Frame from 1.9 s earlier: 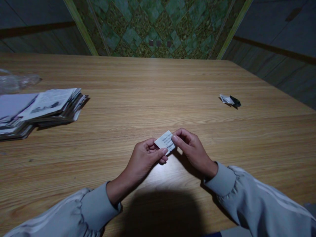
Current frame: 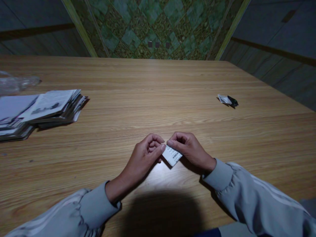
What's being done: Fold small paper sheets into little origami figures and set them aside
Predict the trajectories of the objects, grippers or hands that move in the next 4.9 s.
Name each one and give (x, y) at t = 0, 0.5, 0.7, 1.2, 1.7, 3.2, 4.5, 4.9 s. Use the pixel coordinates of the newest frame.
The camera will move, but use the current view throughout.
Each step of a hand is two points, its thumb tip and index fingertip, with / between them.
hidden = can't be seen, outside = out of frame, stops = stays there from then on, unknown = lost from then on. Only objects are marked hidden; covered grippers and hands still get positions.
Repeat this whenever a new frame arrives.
small folded printed paper: (171, 155) (161, 154) (161, 155) (160, 155) (160, 155) stops
left hand: (166, 145)/(163, 147) (157, 149)/(157, 152) (153, 152)/(154, 154) (154, 159)/(155, 157) (154, 159)/(154, 157) (152, 153)/(150, 157) (149, 150)/(148, 155) (151, 150)/(153, 149)
right hand: (166, 141)/(171, 149) (165, 156)/(167, 157) (163, 165)/(164, 159) (164, 160)/(164, 157) (167, 156)/(167, 157) (167, 148)/(170, 151) (163, 146)/(167, 149) (162, 146)/(168, 149)

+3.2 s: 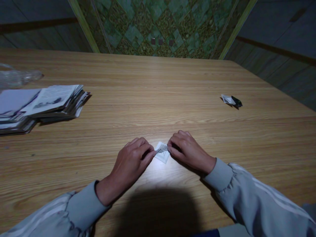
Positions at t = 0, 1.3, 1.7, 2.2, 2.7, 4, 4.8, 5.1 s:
left hand: (153, 152)/(152, 155) (150, 149)/(149, 153) (153, 148)/(154, 147) (158, 155)/(160, 150) (158, 155)/(161, 150) (147, 157)/(160, 151) (138, 160)/(154, 152) (139, 160)/(152, 153)
right hand: (169, 147)/(171, 150) (164, 145)/(169, 148) (163, 145)/(169, 147) (165, 141)/(171, 148) (168, 145)/(172, 148) (164, 158)/(158, 153) (169, 156)/(164, 154) (168, 154)/(166, 155)

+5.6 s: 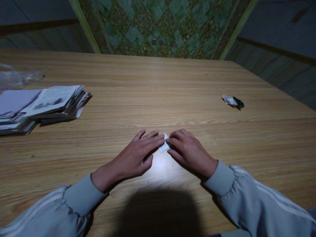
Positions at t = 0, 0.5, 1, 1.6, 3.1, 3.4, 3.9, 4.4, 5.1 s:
small folded printed paper: (164, 144) (161, 145) (162, 146) (161, 148) (160, 153) (160, 153) (159, 151) (160, 148) (160, 147)
left hand: (151, 153)/(168, 140) (159, 157)/(166, 140) (160, 147)/(163, 147) (157, 141)/(160, 136) (155, 161)/(152, 162) (153, 160)/(150, 162) (151, 155)/(149, 157) (152, 152)/(150, 155) (151, 150)/(148, 155)
right hand: (168, 150)/(167, 145) (166, 148)/(167, 148) (162, 150)/(163, 150) (175, 137)/(168, 130) (166, 155)/(168, 155) (166, 154)/(169, 156) (166, 154)/(169, 155) (167, 151)/(170, 152) (167, 147)/(170, 151)

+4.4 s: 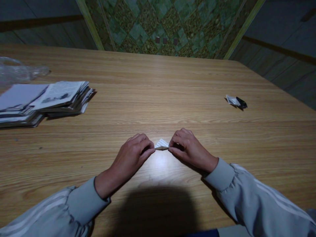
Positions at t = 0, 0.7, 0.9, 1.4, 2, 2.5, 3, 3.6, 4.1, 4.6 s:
left hand: (154, 149)/(152, 152) (153, 147)/(150, 151) (154, 146)/(150, 150) (154, 146)/(150, 150) (155, 154)/(167, 149) (151, 161)/(162, 150) (158, 166)/(164, 151) (152, 167)/(160, 151) (154, 168)/(161, 151) (145, 164)/(153, 149)
right hand: (168, 148)/(172, 150) (169, 144)/(172, 148) (169, 144)/(173, 148) (169, 145)/(173, 146) (170, 144)/(173, 147) (170, 144)/(172, 146) (167, 154)/(166, 153) (173, 151)/(170, 153) (169, 154)/(164, 153) (171, 152)/(169, 153)

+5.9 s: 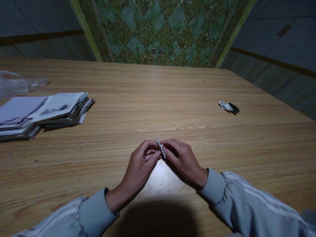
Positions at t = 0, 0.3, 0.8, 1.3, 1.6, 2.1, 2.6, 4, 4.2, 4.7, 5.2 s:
small folded printed paper: (161, 149) (161, 149) (161, 150) (162, 150) (162, 151) (161, 151) (161, 150) (162, 156) stops
left hand: (162, 151)/(160, 149) (162, 152)/(159, 148) (161, 152)/(157, 145) (161, 151)/(160, 145) (159, 155)/(160, 146) (158, 151)/(160, 152) (163, 154)/(158, 149) (162, 156)/(162, 158) stops
right hand: (163, 150)/(157, 146) (162, 151)/(158, 148) (161, 155)/(159, 147) (165, 153)/(161, 144) (168, 153)/(160, 149) (168, 151)/(162, 153) (163, 153)/(166, 149) (164, 153)/(165, 157) stops

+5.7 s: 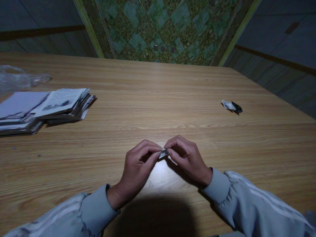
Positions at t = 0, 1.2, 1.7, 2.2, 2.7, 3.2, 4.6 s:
left hand: (161, 152)/(163, 155) (159, 153)/(161, 157) (158, 151)/(161, 153) (163, 155)/(166, 156) (162, 153)/(163, 154) (166, 156)/(164, 152) (162, 151)/(157, 149)

